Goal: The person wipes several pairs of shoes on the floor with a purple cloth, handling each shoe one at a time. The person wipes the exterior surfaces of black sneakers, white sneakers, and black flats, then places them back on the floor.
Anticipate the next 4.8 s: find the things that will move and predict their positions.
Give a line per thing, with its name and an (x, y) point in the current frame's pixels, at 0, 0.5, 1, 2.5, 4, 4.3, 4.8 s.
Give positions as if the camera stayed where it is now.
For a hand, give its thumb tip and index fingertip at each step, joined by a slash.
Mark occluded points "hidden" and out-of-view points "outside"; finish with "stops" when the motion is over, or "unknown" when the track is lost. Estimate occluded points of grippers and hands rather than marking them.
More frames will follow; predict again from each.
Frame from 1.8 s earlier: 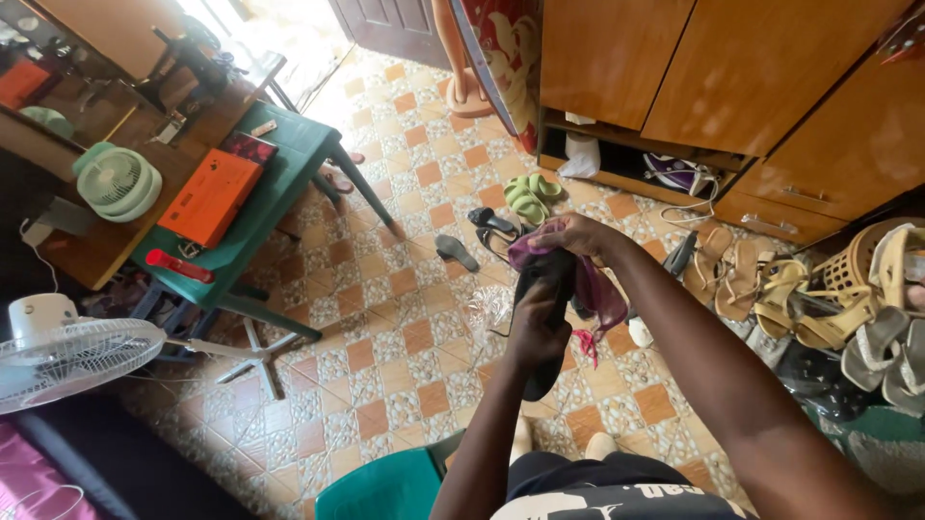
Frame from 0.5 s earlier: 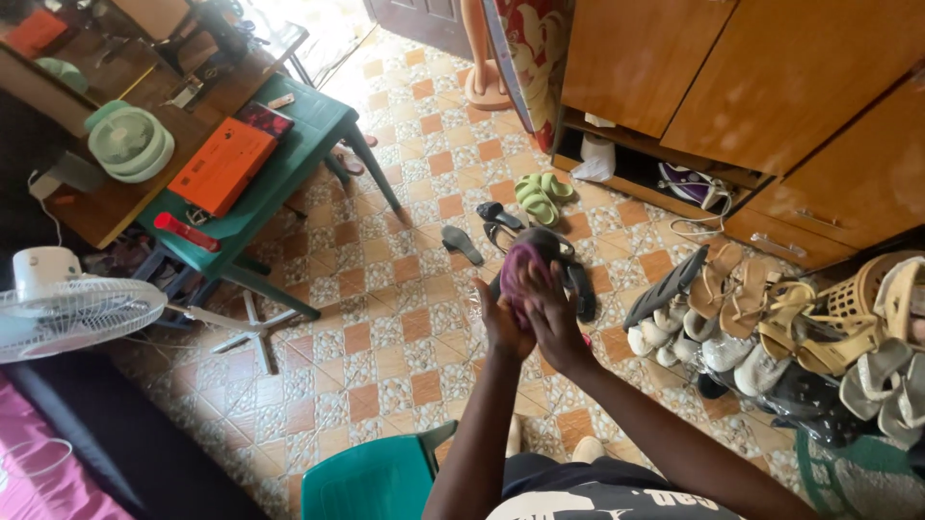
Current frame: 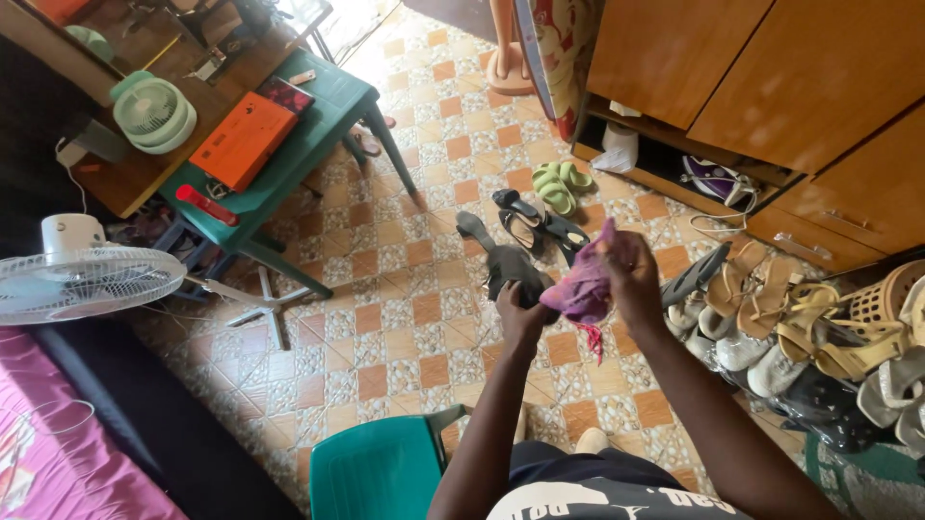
purple cloth: (581, 286) (578, 231) (588, 247) outside (648, 418) (657, 410) (668, 400)
black lace-up sneaker: (516, 274) (576, 285) (580, 293) outside (684, 403) (681, 398) (676, 390)
left hand: (552, 296)/(529, 282) (580, 314)/(588, 297) (573, 321)/(586, 302) (692, 492)/(733, 497) (631, 411)/(644, 405) (625, 405)/(636, 399) (618, 406)/(629, 398)
right hand: (595, 247)/(602, 244) (578, 250)/(592, 213) (586, 253)/(606, 225) outside (669, 409)/(664, 412) (673, 399)/(664, 399) (682, 398)/(675, 398)

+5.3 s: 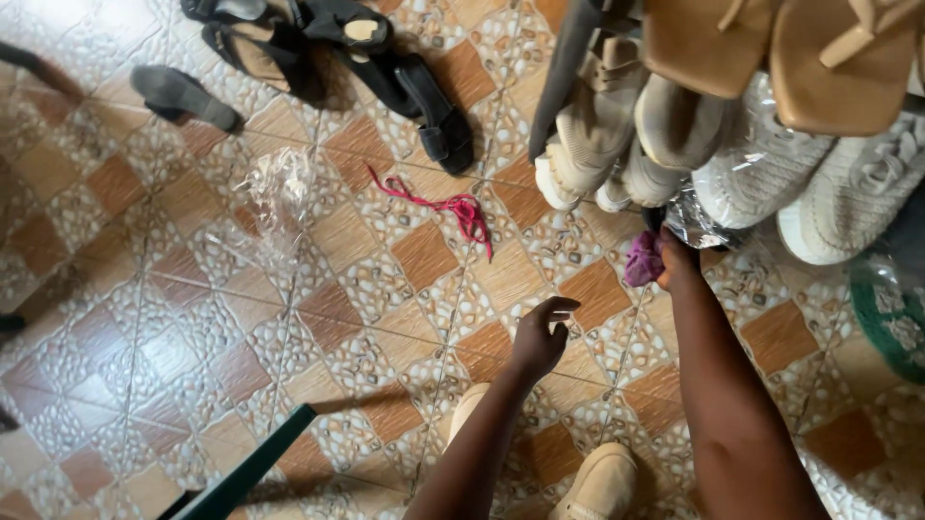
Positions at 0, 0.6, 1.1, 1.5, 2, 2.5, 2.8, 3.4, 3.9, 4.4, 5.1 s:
purple cloth: (643, 260) (523, 338) (375, 163) (371, 143) (389, 39) (453, 115) (428, 103) (425, 103) (454, 52) (421, 125) (365, 139)
black lace-up sneaker: (655, 221) (694, 185) stops
black flat shoe: (344, 22) (344, 22) (344, 22) (344, 22) (344, 22) (344, 22) outside outside (305, 73) (358, 86) (323, 87)
black flat shoe: (383, 79) (383, 79) (383, 79) (383, 79) (383, 79) (383, 79) (413, 49) (434, 64) outside (414, 86) (355, 86)
left hand: (559, 322)/(573, 300) (497, 336)/(481, 317) (312, 180)/(309, 180) (332, 132)/(347, 112) (353, 58)/(349, 61) (367, 65)/(368, 42) (380, 19)/(388, 8) outside (290, 40)/(307, 71) (341, 46)/(354, 77) (322, 80)/(371, 90)
right hand: (665, 219)/(656, 221) (546, 316)/(527, 307) (452, 145)/(456, 148) (442, 163)/(432, 174) (393, 21)/(385, 55) (436, 101)/(428, 74) (419, 81)/(408, 66) (416, 82)/(422, 73) (455, 11)/(466, 4) (420, 85)/(434, 80) (335, 98)/(345, 83)

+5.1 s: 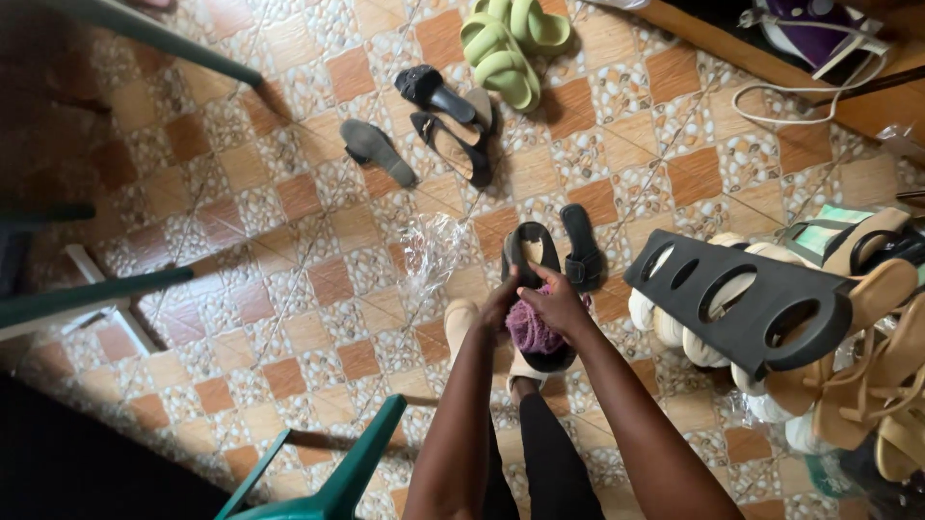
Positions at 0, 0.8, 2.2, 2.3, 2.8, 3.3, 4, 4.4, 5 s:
purple cloth: (532, 326) (512, 418) outside outside outside outside outside hidden outside
black flat shoe: (513, 277) (461, 334) outside outside hidden hidden hidden outside outside
black flat shoe: (539, 293) (492, 355) outside outside outside outside outside outside outside
left hand: (513, 269)/(541, 279) (476, 334)/(484, 326) outside outside outside outside outside outside unknown
right hand: (521, 292)/(523, 266) (493, 391)/(491, 342) outside outside outside outside unknown

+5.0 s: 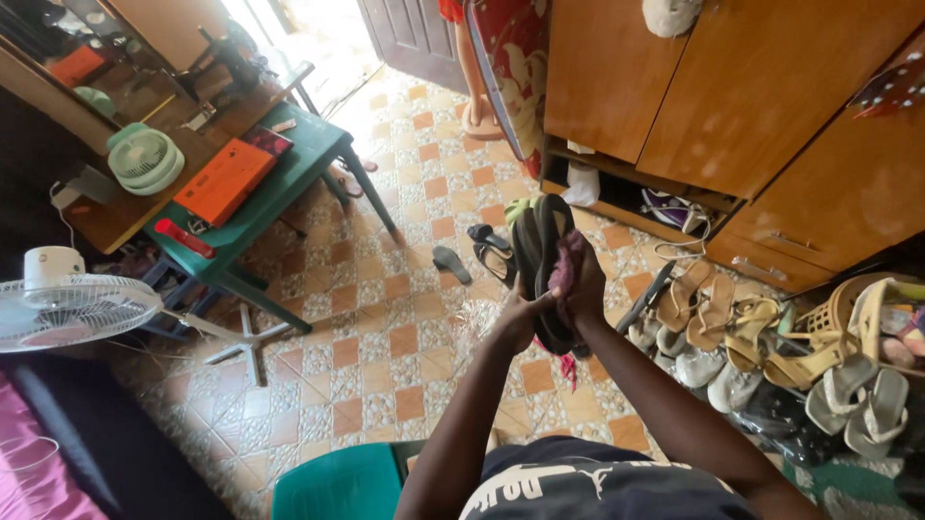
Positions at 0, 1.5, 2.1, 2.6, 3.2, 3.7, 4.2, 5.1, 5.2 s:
purple cloth: (565, 269) (521, 273) (582, 298) (623, 325) (572, 326) (513, 315) (504, 317) (525, 327) (538, 322)
black flat shoe: (530, 272) (515, 267) (477, 272) (525, 267) (513, 301) (527, 304) (524, 292) (506, 269) (516, 277)
black flat shoe: (554, 274) (546, 292) (507, 273) (506, 278) (494, 309) (501, 286) (496, 279) (487, 257) (500, 272)
left hand: (559, 287)/(542, 254) (539, 304)/(526, 277) (497, 293)/(500, 278) (519, 286)/(531, 288) (490, 293)/(525, 282) (501, 297)/(517, 277) (492, 303)/(511, 292) (496, 274)/(519, 260) (502, 278)/(529, 270)
right hand: (571, 245)/(562, 242) (530, 273)/(521, 247) (565, 242)/(552, 267) (535, 325)/(546, 298) (547, 265)/(545, 266) (515, 327)/(511, 289) (519, 328)/(507, 297) (510, 279)/(510, 250) (522, 251)/(520, 230)

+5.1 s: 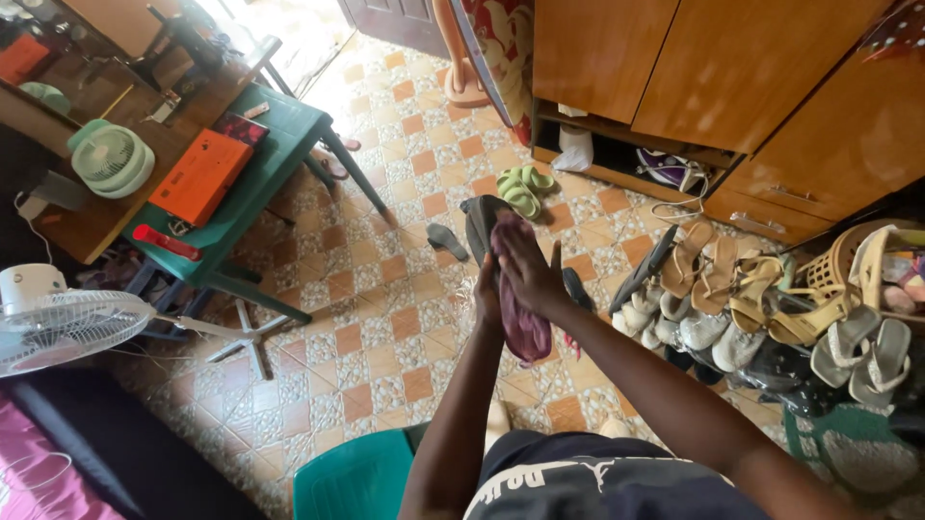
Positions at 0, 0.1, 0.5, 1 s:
purple cloth: (523, 315) (536, 309) (553, 239) (546, 236)
black flat shoe: (499, 254) (510, 262) (505, 276) (542, 306)
black flat shoe: (478, 243) (493, 258) (481, 282) (519, 320)
left hand: (488, 260)/(513, 243) (496, 264)/(523, 253) (472, 274)/(503, 256) (505, 294)/(544, 283)
right hand: (504, 266)/(502, 234) (514, 235)/(511, 212) (605, 195)/(593, 212) (541, 246)/(549, 211)

